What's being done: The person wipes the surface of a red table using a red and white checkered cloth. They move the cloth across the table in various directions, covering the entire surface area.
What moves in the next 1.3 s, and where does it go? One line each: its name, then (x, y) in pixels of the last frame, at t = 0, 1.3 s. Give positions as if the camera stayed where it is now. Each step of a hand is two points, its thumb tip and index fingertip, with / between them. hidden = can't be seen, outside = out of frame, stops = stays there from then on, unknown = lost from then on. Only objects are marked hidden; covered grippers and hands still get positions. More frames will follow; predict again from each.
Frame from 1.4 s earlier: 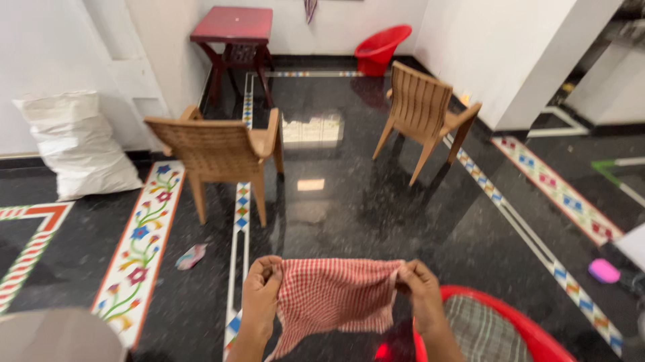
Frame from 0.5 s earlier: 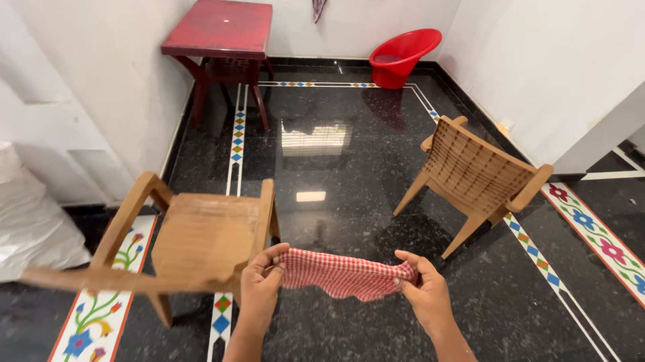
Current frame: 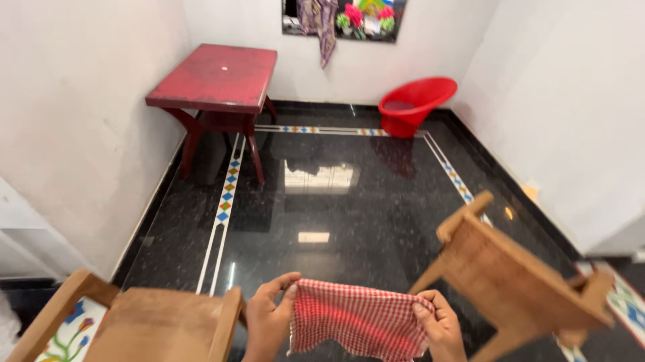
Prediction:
red and white checkered cloth: (355, 318) (355, 141)
left hand: (294, 287)/(295, 275) (272, 120)/(273, 121)
right hand: (416, 302)/(413, 300) (365, 121)/(364, 123)

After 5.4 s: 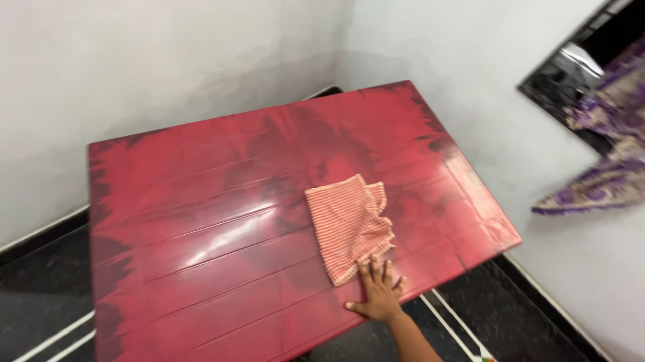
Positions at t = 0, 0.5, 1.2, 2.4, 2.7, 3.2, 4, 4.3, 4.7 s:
red and white checkered cloth: (349, 226) (349, 226) (349, 226) (356, 203) (351, 195) (350, 193) (342, 194) stops
red plastic table: (292, 216) (308, 213) (302, 220) (301, 206) (303, 201) (309, 195) stops
left hand: (170, 341)/(156, 341) outside outside (259, 287)/(222, 273) (261, 280)/(224, 267) (259, 281)/(224, 268) (257, 285)/(220, 272) (262, 287)/(226, 275) (262, 289)/(226, 279)
right hand: (345, 309)/(360, 262) (366, 284)/(400, 262) (380, 281)/(395, 275) (343, 249)/(348, 220) (340, 243)/(340, 213) (338, 243)/(341, 214) (334, 242)/(336, 212) (342, 244)/(342, 213) (349, 237)/(346, 218)

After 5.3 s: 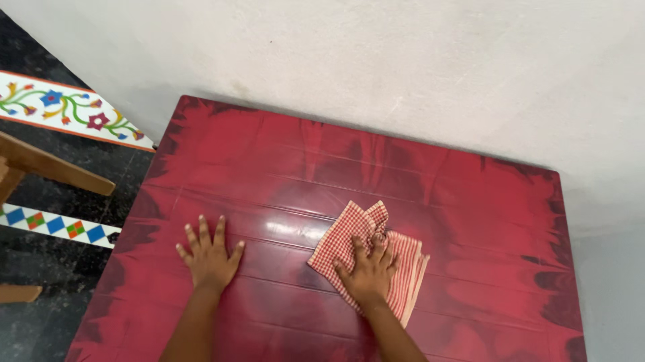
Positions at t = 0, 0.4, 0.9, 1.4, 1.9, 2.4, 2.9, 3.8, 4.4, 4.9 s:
red and white checkered cloth: (371, 259) (411, 204) (294, 175) (357, 157) (243, 158) (378, 183) (289, 200) (215, 180) (191, 180) (212, 126)
left hand: (241, 246)/(219, 220) (249, 239)/(226, 211) (250, 241)/(228, 212) (251, 239)/(227, 212) (250, 241)/(226, 214) (248, 238)/(225, 212) (245, 234)/(229, 210) (175, 223)/(151, 203) (170, 223)/(149, 202) (169, 222)/(145, 201)
right hand: (338, 261)/(362, 235) (380, 192)/(398, 180) (269, 180)/(273, 156) (326, 147)/(343, 127) (218, 178)/(214, 155) (350, 182)/(360, 160) (263, 206)/(274, 180) (181, 179)/(177, 158) (161, 183)/(157, 158) (171, 118)/(176, 98)

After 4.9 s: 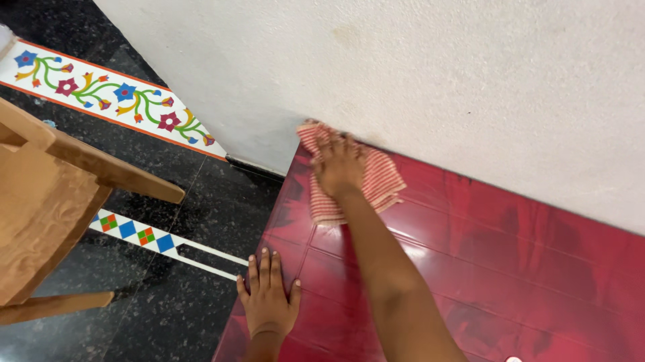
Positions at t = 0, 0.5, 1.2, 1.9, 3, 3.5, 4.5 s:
red and white checkered cloth: (351, 175) (442, 214) (335, 239) (348, 223) (441, 245) (370, 261) (359, 295)
right hand: (309, 161)/(315, 137) (417, 188)/(426, 171) (296, 233)/(300, 204) (305, 218)/(313, 189) (416, 221)/(420, 205) (343, 247)/(344, 224) (334, 284)/(328, 261)

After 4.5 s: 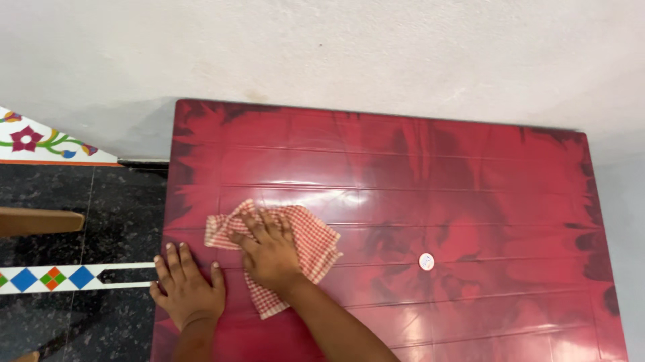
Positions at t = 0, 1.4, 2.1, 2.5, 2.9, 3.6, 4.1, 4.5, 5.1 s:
red and white checkered cloth: (277, 251) (430, 218) (366, 238) (440, 256) (526, 266) (446, 220) (515, 215) (512, 183) (370, 169)
left hand: (216, 264)/(182, 244) (214, 265)/(179, 244) (204, 262)/(171, 248) (196, 262)/(171, 246) (310, 237)/(277, 214) (410, 259)/(384, 230) (415, 260)/(389, 232) (417, 258)/(390, 231) (411, 267)/(384, 234)
right hand: (250, 251)/(236, 232) (398, 200)/(399, 184) (335, 241)/(336, 210) (414, 240)/(406, 223) (500, 239)/(505, 222) (411, 215)/(410, 190) (485, 199)/(481, 188) (481, 163)/(491, 144) (345, 182)/(330, 155)

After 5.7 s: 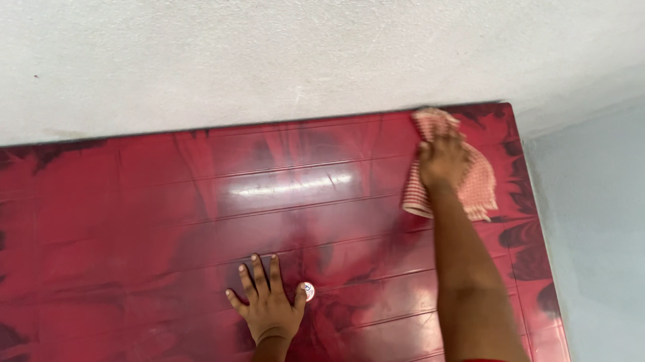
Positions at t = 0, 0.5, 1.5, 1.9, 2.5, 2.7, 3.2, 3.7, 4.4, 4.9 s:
red and white checkered cloth: (450, 171) (389, 204) (480, 213) (406, 243) (407, 273) (465, 273) (389, 273) (475, 268) (436, 268) (473, 183)
left hand: (304, 283)/(272, 256) (303, 285)/(273, 254) (300, 284)/(271, 255) (301, 284)/(273, 253) (297, 281)/(271, 252) (297, 280)/(271, 251) (297, 282)/(271, 252) (285, 286)/(260, 256) (370, 252)/(345, 229) (374, 267)/(346, 242)
right hand: (418, 143)/(436, 122) (350, 187)/(366, 165) (461, 174)/(492, 166) (371, 215)/(395, 194) (372, 259)/(377, 239) (439, 246)/(444, 230) (356, 259)/(352, 250) (443, 251)/(434, 238) (397, 263)/(397, 237) (433, 159)/(445, 137)

